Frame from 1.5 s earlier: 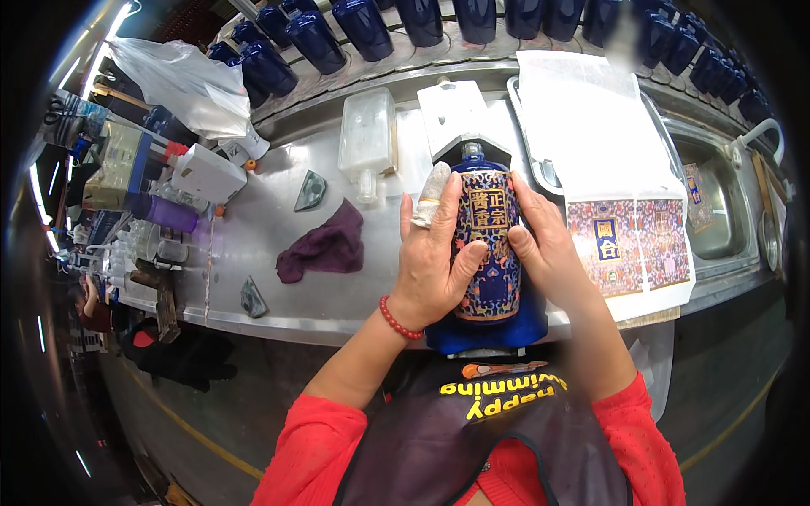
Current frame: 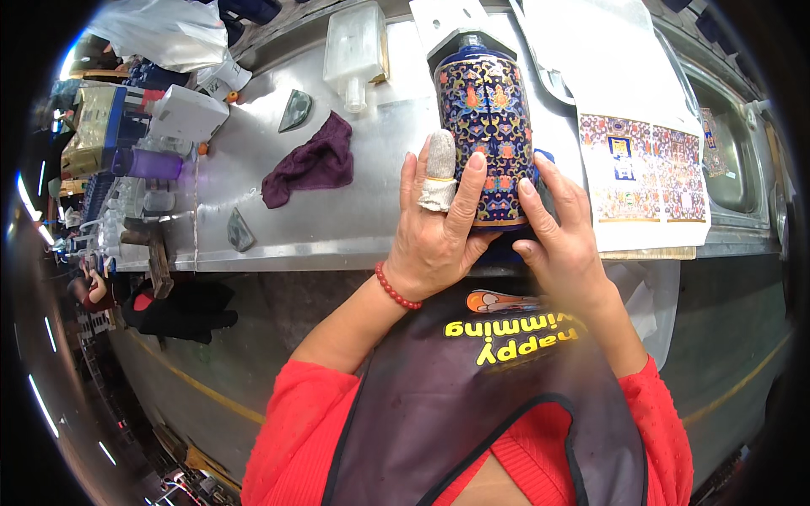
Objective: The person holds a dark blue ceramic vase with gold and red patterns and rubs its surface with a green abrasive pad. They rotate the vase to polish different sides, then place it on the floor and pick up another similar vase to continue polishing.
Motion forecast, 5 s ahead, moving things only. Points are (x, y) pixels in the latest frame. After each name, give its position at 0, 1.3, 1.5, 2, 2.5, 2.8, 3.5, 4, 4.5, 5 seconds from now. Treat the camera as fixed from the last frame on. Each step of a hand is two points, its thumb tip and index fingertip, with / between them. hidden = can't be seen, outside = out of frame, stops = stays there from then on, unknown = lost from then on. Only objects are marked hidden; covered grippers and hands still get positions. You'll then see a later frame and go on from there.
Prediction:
left hand: (492, 233)/(484, 157) (514, 194)/(458, 82) (518, 192)/(459, 79) (482, 133)/(468, 71) (484, 133)/(471, 68) (488, 131)/(466, 64) (500, 182)/(457, 82) (501, 201)/(454, 81) unknown
right hand: (512, 241)/(516, 183) (514, 177)/(522, 100) (512, 173)/(515, 98) (510, 182)/(505, 107) unknown

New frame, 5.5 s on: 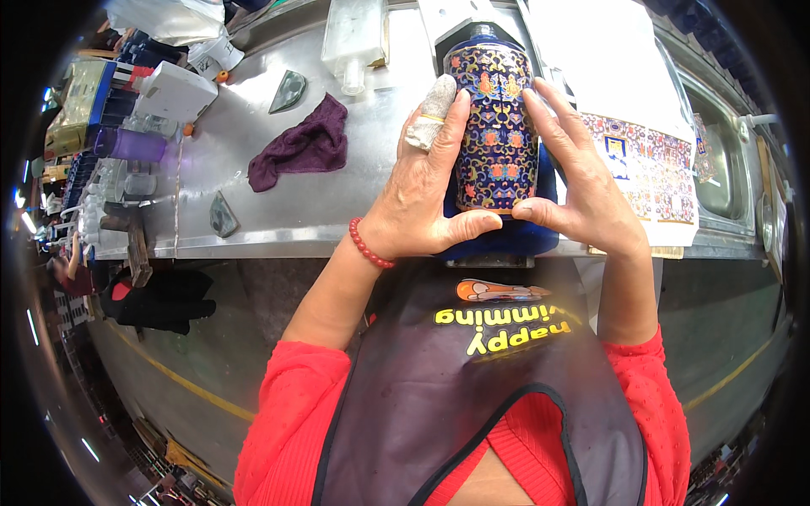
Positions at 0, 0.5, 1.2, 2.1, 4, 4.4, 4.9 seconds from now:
green scraper pad: hidden (564, 199) (542, 221) (548, 260) (581, 152) stops
left hand: (501, 231)/(463, 95) (489, 202)/(456, 100) (499, 204)/(452, 96) (486, 255)/(476, 196) (495, 202)/(482, 130) (504, 207)/(496, 135) (503, 201)/(494, 131)
right hand: (510, 218)/(528, 95) (561, 205)/(553, 178) (555, 241)/(549, 221) (558, 271)/(559, 255) (578, 142)/(581, 128) stops

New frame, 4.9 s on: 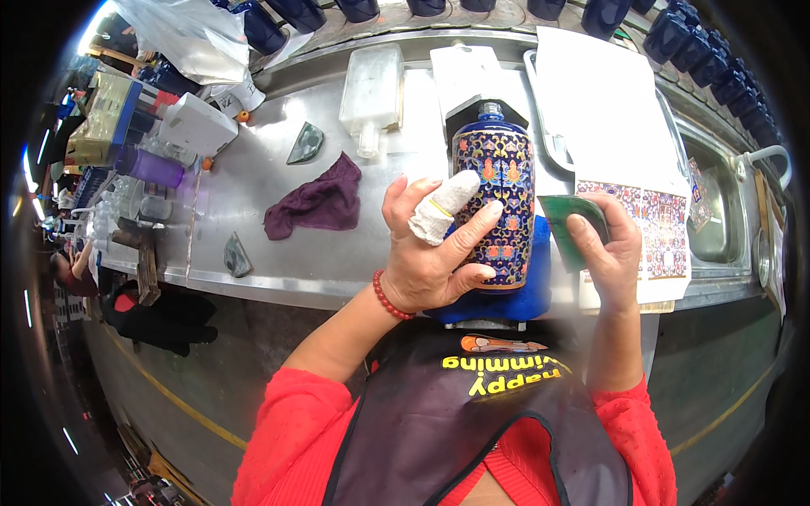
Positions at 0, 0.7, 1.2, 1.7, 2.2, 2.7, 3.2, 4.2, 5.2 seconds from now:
green scraper pad: (573, 226) hidden hidden hidden hidden hidden hidden hidden (506, 146)
left hand: (498, 276)/(494, 209) (496, 272)/(483, 186) (501, 265)/(489, 179) (501, 247)/(486, 163) (505, 254)/(490, 166) (498, 278)/(487, 188) (494, 279)/(489, 203) (499, 285)/(484, 200) (508, 314)/(508, 236)
right hand: (569, 217)/(571, 203) (546, 229)/(521, 183) (542, 228)/(516, 180) (546, 222)/(516, 169) (547, 218)/(516, 166) (546, 231)/(516, 182) (542, 238)/(515, 188) (543, 241)/(520, 189) (514, 136)/(511, 109)

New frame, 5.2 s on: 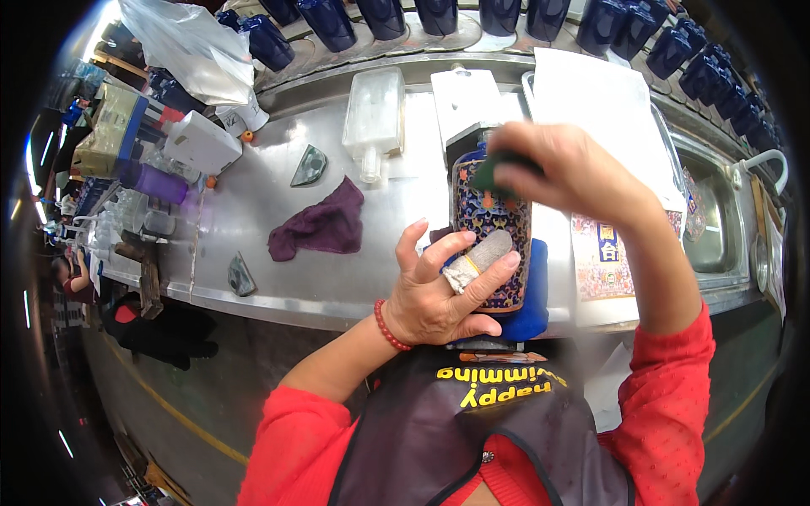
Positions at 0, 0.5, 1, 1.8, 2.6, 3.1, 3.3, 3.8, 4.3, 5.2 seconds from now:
green scraper pad: (504, 173) (496, 258) (558, 186) (566, 204) (542, 190) (500, 188) (524, 173) (558, 139) (555, 189) (570, 182)
left hand: (505, 335)/(505, 260) (473, 355)/(490, 284) (489, 231)/(482, 171) (502, 249)/(479, 165) (498, 289)/(463, 184) (495, 308)/(462, 232) (505, 304)/(473, 235) (512, 316)/(494, 242) (492, 259)/(479, 164) (492, 204)/(513, 149)
right hand: (511, 163)/(508, 137) (502, 256)/(488, 237) (553, 170)/(550, 161) (564, 192)/(562, 183) (541, 187)/(537, 178) (509, 197)/(509, 183) (522, 147)/(524, 136) (544, 126)/(548, 128) (553, 169)/(545, 171) (563, 160)/(562, 158)

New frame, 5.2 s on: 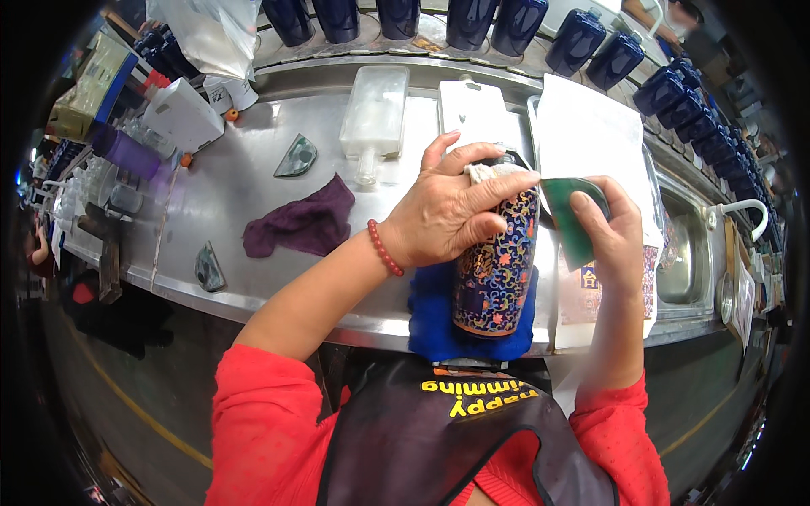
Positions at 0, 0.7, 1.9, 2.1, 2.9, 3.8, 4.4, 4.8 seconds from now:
green scraper pad: (573, 215) (548, 149) (539, 144) (542, 142) (563, 247) (551, 255) stops
left hand: (508, 230)/(528, 176) (473, 327)/(464, 257) (475, 329)/(456, 240) (472, 326)/(454, 241) (497, 260)/(454, 196) (499, 223)/(461, 176) (509, 193)/(473, 166) (499, 182)/(482, 168)
right hand: (571, 193)/(568, 190) (524, 145)/(525, 137) (515, 144)/(518, 135) (524, 143)/(528, 134) (563, 239)/(567, 226) (557, 241)/(557, 218) unknown

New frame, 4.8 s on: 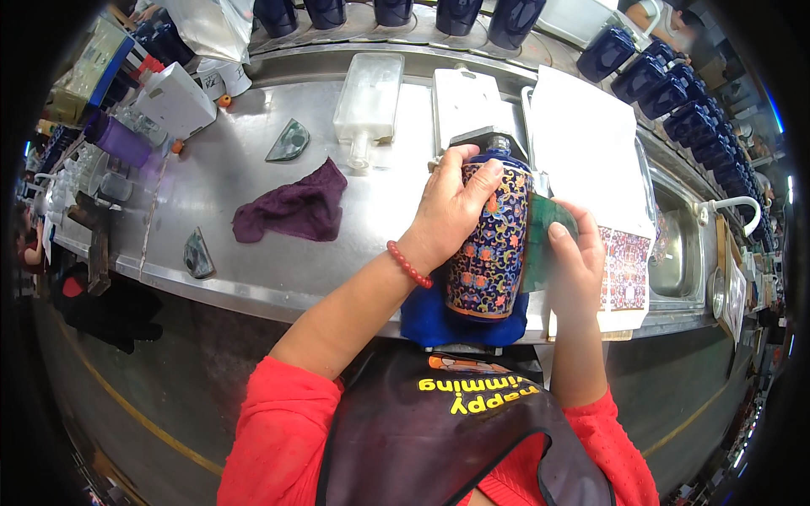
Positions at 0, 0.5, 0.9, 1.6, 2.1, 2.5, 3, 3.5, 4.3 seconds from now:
dark blue bottle with gold and red pattern: (489, 234) (489, 232) (492, 233) (489, 232) (488, 232) (489, 233) (491, 231) (490, 233) (478, 261)
green scraper pad: (544, 238) (545, 233) hidden hidden hidden hidden (518, 250) (553, 277) hidden
left hand: (494, 166)/(476, 154) (504, 187)/(482, 157) (509, 180)/(479, 151) (491, 222)/(471, 156) (515, 244)/(478, 155) (483, 335)/(452, 234) (485, 322)/(468, 233) (486, 321)/(481, 241) (261, 193)/(300, 180)
right hand: (553, 225)/(550, 202) (553, 221)/(551, 194) (561, 235)/(547, 185) (542, 234)/(514, 175) (542, 229)/(513, 172) (554, 229)/(542, 183) (528, 270)/(519, 256) (535, 279)/(547, 255) (425, 365)/(404, 333)

